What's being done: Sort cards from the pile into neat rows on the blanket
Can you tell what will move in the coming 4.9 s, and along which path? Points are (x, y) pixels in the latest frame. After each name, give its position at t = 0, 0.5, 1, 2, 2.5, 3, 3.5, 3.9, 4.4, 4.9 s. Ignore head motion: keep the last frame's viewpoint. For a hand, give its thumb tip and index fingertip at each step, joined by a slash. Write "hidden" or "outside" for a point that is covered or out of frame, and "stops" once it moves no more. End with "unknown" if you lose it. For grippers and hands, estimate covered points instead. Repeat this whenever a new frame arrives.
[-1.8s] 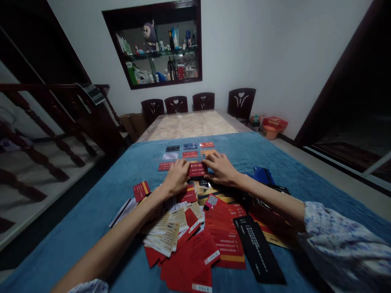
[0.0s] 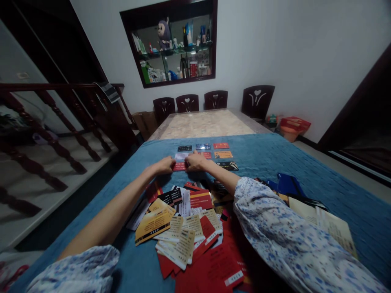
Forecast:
left hand: (170, 172)/(175, 169) (170, 172)/(175, 168) (175, 172)/(180, 165) (241, 179)/(248, 176) (266, 184)/(272, 183) (279, 190)/(281, 188) (270, 180)/(272, 182) (272, 179)/(276, 181) (281, 183)/(273, 181) (280, 181)/(275, 181)
right hand: (187, 172)/(187, 166) (187, 171)/(187, 167) (195, 166)/(193, 160) (291, 169)/(278, 167) (309, 183)/(280, 173) (300, 182)/(276, 173) (293, 178)/(276, 171) (293, 178)/(276, 172) (287, 180)/(280, 175) (288, 180)/(281, 175)

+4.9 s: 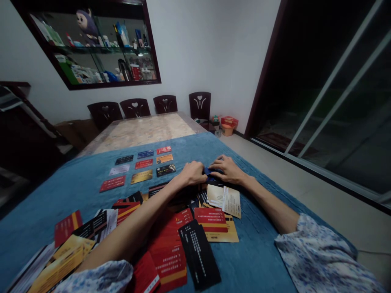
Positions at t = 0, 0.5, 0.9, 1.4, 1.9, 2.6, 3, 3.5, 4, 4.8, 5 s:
blue card with white text: (208, 172) (208, 172) (207, 171) (205, 167) (207, 163) (207, 161) (208, 158) (202, 162) (191, 165) (167, 165) (159, 164)
left hand: (204, 176)/(203, 177) (201, 176)/(202, 179) (198, 171)/(204, 172) (195, 168)/(200, 167) (196, 162)/(201, 161) (195, 164)/(201, 155) (196, 163)/(201, 153) (191, 170)/(196, 158) (181, 173)/(186, 162) (158, 174)/(162, 165) (150, 172)/(153, 164)
right hand: (210, 174)/(208, 170) (210, 173)/(209, 172) (212, 168)/(208, 169) (213, 163)/(209, 163) (217, 160)/(211, 157) (215, 165)/(211, 156) (214, 164)/(210, 151) (208, 168)/(205, 156) (198, 171)/(194, 159) (174, 170)/(171, 161) (167, 169)/(164, 160)

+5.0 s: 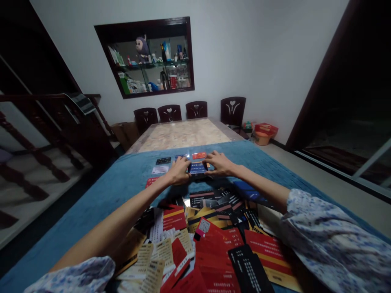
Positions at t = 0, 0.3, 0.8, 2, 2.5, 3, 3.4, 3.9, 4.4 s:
blue card with white text: (197, 168) (190, 164) (182, 158) stops
left hand: (189, 175)/(192, 167) (183, 171)/(185, 164) (177, 166)/(178, 160) stops
right hand: (205, 174)/(202, 164) (197, 170)/(195, 162) (189, 163)/(189, 158) (188, 160)/(187, 158) (188, 161)/(186, 159) (191, 160)/(189, 158) (192, 155)/(191, 154) (201, 159)/(199, 160) (216, 171)/(214, 172)

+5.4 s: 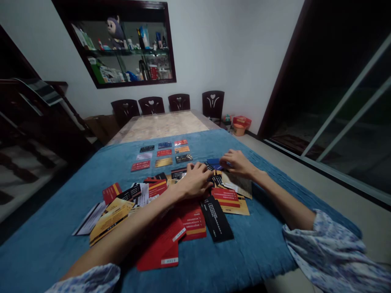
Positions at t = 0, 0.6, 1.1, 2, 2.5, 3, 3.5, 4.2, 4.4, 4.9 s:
black card with gold print: hidden hidden hidden hidden hidden (226, 173) (221, 167) (221, 164) (219, 164) (216, 162)
left hand: (212, 184)/(211, 178) (235, 194)/(242, 192) (228, 185)/(231, 182) (224, 182)/(221, 178) (221, 181)/(221, 178) (217, 181)/(217, 180) (209, 172)/(213, 174) (207, 167)/(215, 159) (207, 167)/(215, 160) (203, 163)/(210, 158)
right hand: (222, 165)/(221, 167) (235, 166)/(230, 168) (232, 168)/(228, 169) (228, 180)/(223, 173) (227, 183)/(222, 174) (231, 180)/(225, 176) (229, 168)/(225, 170) (229, 163)/(222, 159) (229, 164)/(221, 159) (223, 168)/(220, 156)

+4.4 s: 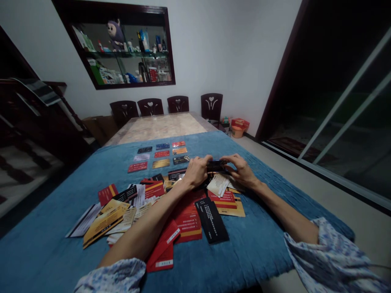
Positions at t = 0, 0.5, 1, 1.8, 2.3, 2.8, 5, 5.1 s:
black card with gold print: (216, 165) (210, 163) (209, 161) (189, 148) (180, 148) (177, 150) (180, 155) (180, 155)
left hand: (204, 168)/(212, 161) (200, 165)/(207, 159) (204, 165)/(206, 160) (185, 160)/(191, 150) (177, 163)/(180, 153) (175, 164)/(178, 159) unknown
right hand: (226, 165)/(218, 160) (220, 169)/(217, 157) (219, 168)/(215, 156) (204, 160)/(198, 149) (193, 160)/(189, 151) (189, 161)/(188, 157) (193, 159)/(190, 156) (195, 159)/(191, 157)

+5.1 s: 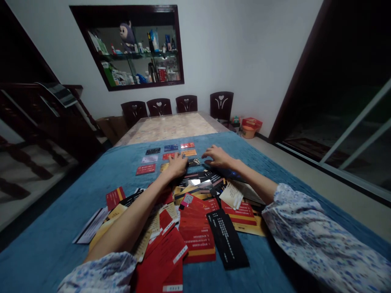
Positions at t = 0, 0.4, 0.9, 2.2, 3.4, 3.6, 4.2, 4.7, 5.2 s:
black card with white text: (197, 176) (197, 176) (213, 179) (210, 174) (208, 171) (207, 170) (208, 169) (202, 171) (193, 170)
left hand: (183, 168)/(189, 163) (192, 169)/(198, 166) (203, 184)/(211, 185) (203, 173)/(207, 176) (196, 171)/(203, 164) (194, 171)/(200, 163) (196, 175)/(201, 163) (194, 176)/(198, 166) (189, 177)/(191, 172)
right hand: (206, 162)/(201, 160) (215, 166)/(211, 166) (217, 178)/(212, 178) (214, 171)/(212, 173) (216, 173)/(212, 162) (216, 174)/(211, 161) (215, 172)/(211, 160) (213, 174)/(209, 162) (206, 176)/(202, 165)

